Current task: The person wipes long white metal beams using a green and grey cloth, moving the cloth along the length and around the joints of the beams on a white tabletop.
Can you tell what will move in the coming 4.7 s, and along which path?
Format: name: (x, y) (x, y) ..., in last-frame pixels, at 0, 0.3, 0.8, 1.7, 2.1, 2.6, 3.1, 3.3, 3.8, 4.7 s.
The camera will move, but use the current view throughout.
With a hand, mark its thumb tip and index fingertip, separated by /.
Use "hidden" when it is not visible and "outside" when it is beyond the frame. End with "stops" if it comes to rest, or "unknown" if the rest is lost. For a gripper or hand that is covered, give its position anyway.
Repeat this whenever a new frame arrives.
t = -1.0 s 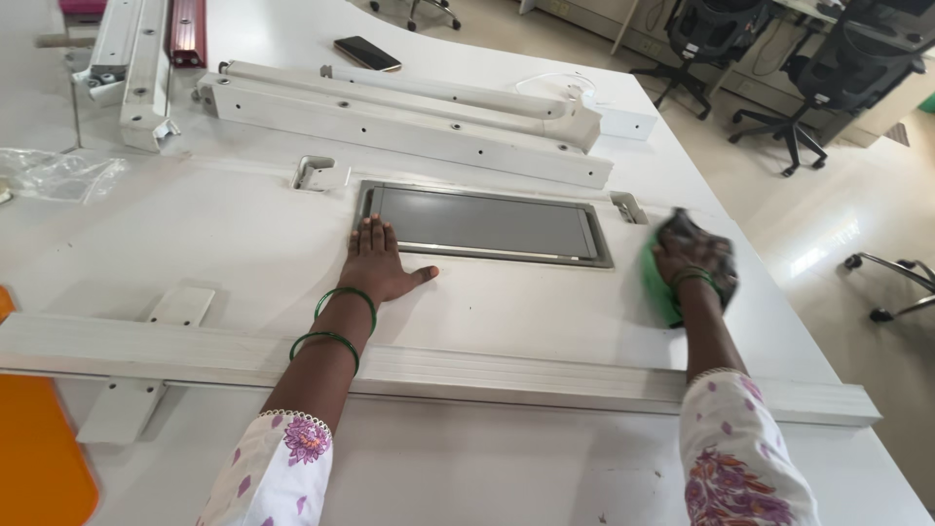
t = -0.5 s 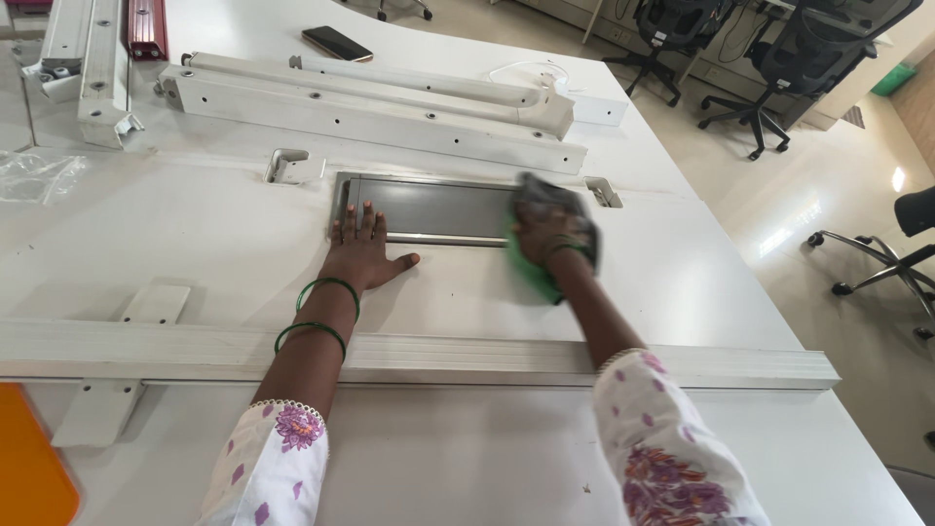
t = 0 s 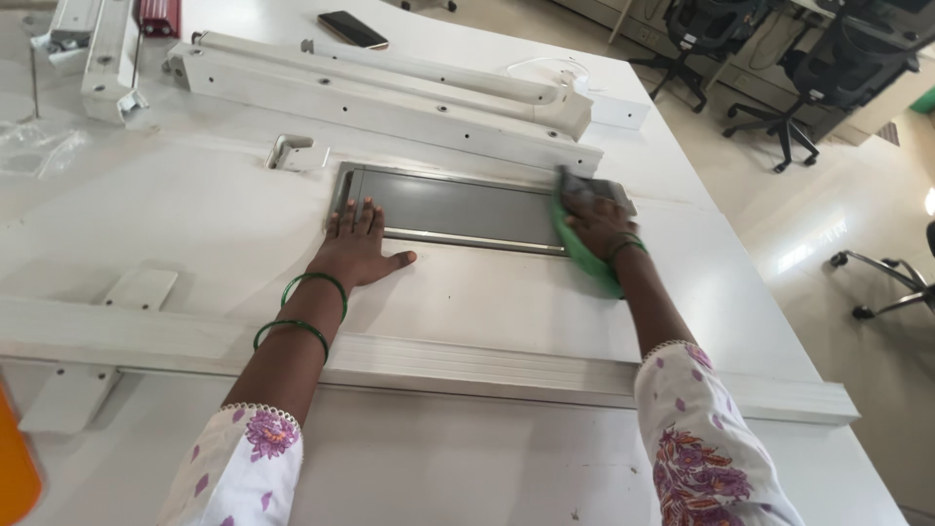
green and grey cloth: (592, 229) (709, 264) (693, 287) (407, 255) (401, 235) (95, 233) (309, 227) (365, 234) (444, 267) (637, 353)
long white metal beam with cross plate: (397, 362) (397, 362) (397, 362) (397, 362) (397, 362) (397, 362) (397, 362) (397, 362) (426, 363) (409, 292)
left hand: (412, 254)/(378, 206) (408, 254)/(374, 206) (414, 254)/(378, 208) (452, 265)/(436, 219) (453, 252)/(439, 206) (142, 224)/(63, 196) (348, 227)/(292, 182) (405, 240)/(357, 199) (427, 331)/(419, 280) (470, 316)/(442, 267)
right hand: (569, 220)/(572, 199) (679, 243)/(689, 228) (657, 259)/(686, 248) (493, 192)/(513, 189) (512, 196)/(528, 203) (488, 194)/(508, 199) (485, 195)/(505, 197) (448, 196)/(460, 186) (459, 268)/(455, 219) (626, 372)/(633, 315)

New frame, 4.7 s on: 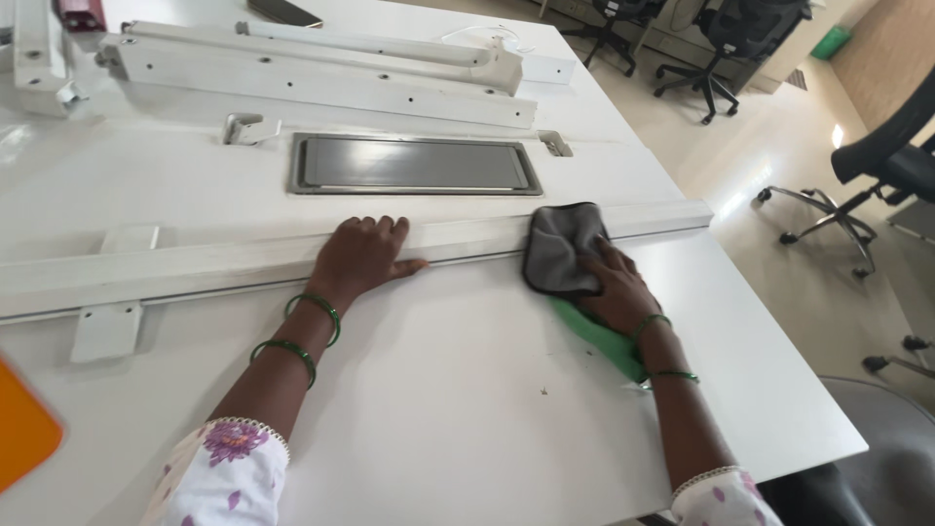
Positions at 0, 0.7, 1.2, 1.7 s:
green and grey cloth: (583, 285) (761, 323) (696, 221) (681, 220)
long white metal beam with cross plate: (365, 254) (343, 239) stops
left hand: (426, 268)/(394, 227) (392, 252)/(365, 215) (556, 214)/(551, 174) (666, 262)/(668, 229)
right hand: (574, 303)/(576, 252) (753, 295)/(770, 309) (689, 198)/(707, 201) (678, 201)/(688, 202)

